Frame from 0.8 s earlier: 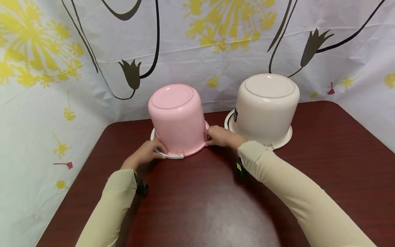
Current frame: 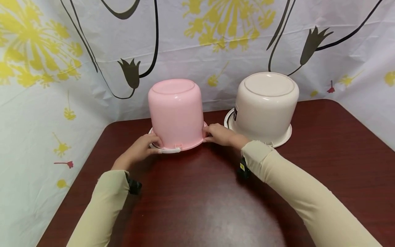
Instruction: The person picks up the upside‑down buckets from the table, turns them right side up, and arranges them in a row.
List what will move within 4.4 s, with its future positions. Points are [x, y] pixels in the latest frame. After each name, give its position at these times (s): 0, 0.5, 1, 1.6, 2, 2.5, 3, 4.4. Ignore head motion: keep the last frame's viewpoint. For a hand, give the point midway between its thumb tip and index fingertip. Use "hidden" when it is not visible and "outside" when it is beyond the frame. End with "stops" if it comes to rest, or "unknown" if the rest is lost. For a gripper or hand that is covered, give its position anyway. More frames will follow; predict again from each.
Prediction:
pink plastic bucket: [177, 115] [180, 109] [181, 101] [182, 91] [183, 90] [183, 94] [185, 102] [176, 101]
left hand: [165, 151] [166, 145] [167, 138] [169, 128] [169, 122] [166, 113] [161, 102] [139, 87]
right hand: [207, 141] [211, 135] [215, 127] [220, 116] [224, 108] [225, 97] [221, 86] [214, 78]

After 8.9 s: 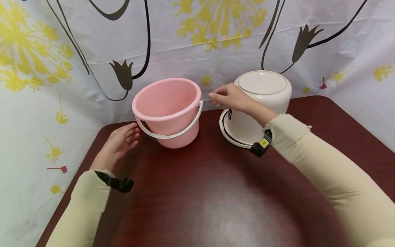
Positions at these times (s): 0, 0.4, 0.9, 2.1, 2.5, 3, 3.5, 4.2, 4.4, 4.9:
beige plastic bucket: [258, 108] [258, 108] [258, 108] [258, 108] [258, 109] [259, 109] [260, 107] [263, 102] [263, 101] [267, 96]
left hand: [140, 124] [158, 135] [200, 142] [239, 132] [241, 141] [240, 144] [241, 141] [247, 137] [249, 135] [254, 132]
right hand: [214, 97] [229, 120] [257, 132] [289, 132] [288, 134] [288, 134] [289, 133] [295, 127] [297, 125] [306, 119]

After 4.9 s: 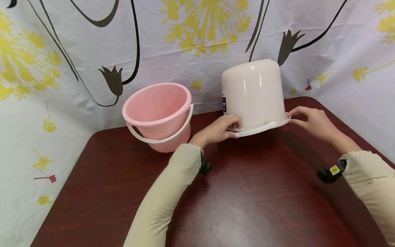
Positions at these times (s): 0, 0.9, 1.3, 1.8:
beige plastic bucket: [253, 97] [254, 89] [256, 94] [260, 96]
left hand: [243, 133] [253, 122] [253, 114] [246, 103]
right hand: [292, 119] [304, 98] [306, 85] [303, 68]

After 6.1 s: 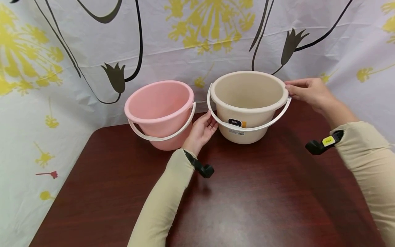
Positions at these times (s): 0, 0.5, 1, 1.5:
left hand: [214, 112] [215, 113] [213, 118] [213, 123]
right hand: [288, 87] [288, 87] [298, 85] [302, 103]

